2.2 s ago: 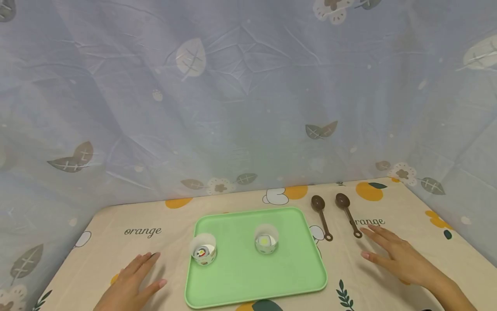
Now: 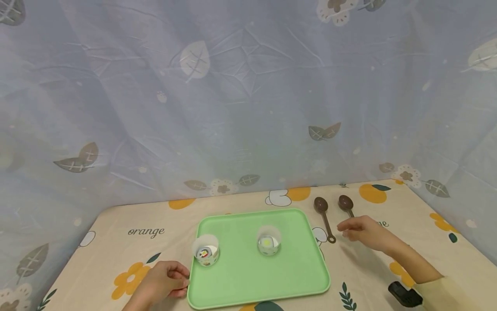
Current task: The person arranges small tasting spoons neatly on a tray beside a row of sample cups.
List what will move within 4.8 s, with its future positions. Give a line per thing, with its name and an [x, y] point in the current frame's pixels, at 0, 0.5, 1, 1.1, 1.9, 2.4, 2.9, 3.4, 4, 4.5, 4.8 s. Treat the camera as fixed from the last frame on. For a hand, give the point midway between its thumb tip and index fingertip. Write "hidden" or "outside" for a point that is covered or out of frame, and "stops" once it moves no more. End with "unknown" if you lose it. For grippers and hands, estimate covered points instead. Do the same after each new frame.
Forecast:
brown plastic spoon: [325, 217] [325, 217] [324, 217] [324, 217] [323, 218] [324, 218] [324, 216] [321, 214] [310, 213] [299, 216] [293, 218]
right hand: [328, 228] [321, 221] [318, 220] [318, 220] [318, 220] [319, 219] [319, 217] [315, 214] [304, 213] [295, 218] [289, 220]

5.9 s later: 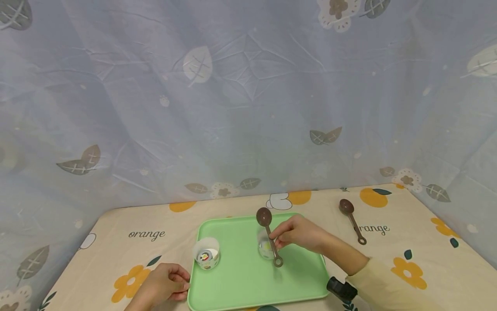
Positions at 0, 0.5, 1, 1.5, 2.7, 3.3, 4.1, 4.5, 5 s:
brown plastic spoon: [269, 232] [260, 236] [256, 239] [247, 244] [240, 264] stops
right hand: [266, 234] [258, 238] [252, 241] [244, 246] [235, 267] [236, 268] [242, 254] [253, 237] [272, 225]

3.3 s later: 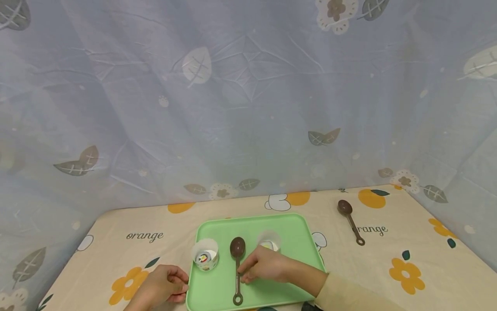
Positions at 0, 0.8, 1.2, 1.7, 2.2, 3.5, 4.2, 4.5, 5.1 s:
right hand: [235, 269] [242, 255] [253, 238] [272, 226] [289, 214] [337, 204] [344, 214] [345, 219] [343, 220]

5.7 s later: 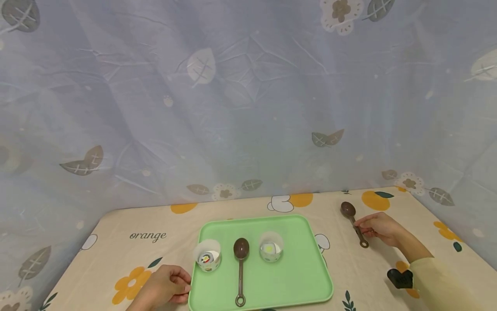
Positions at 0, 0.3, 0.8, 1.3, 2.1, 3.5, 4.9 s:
brown plastic spoon: [353, 221] [353, 222] [354, 222] [355, 221] [349, 218] [320, 234] [304, 258]
right hand: [345, 223] [345, 224] [346, 224] [347, 222] [341, 220] [314, 233] [299, 256]

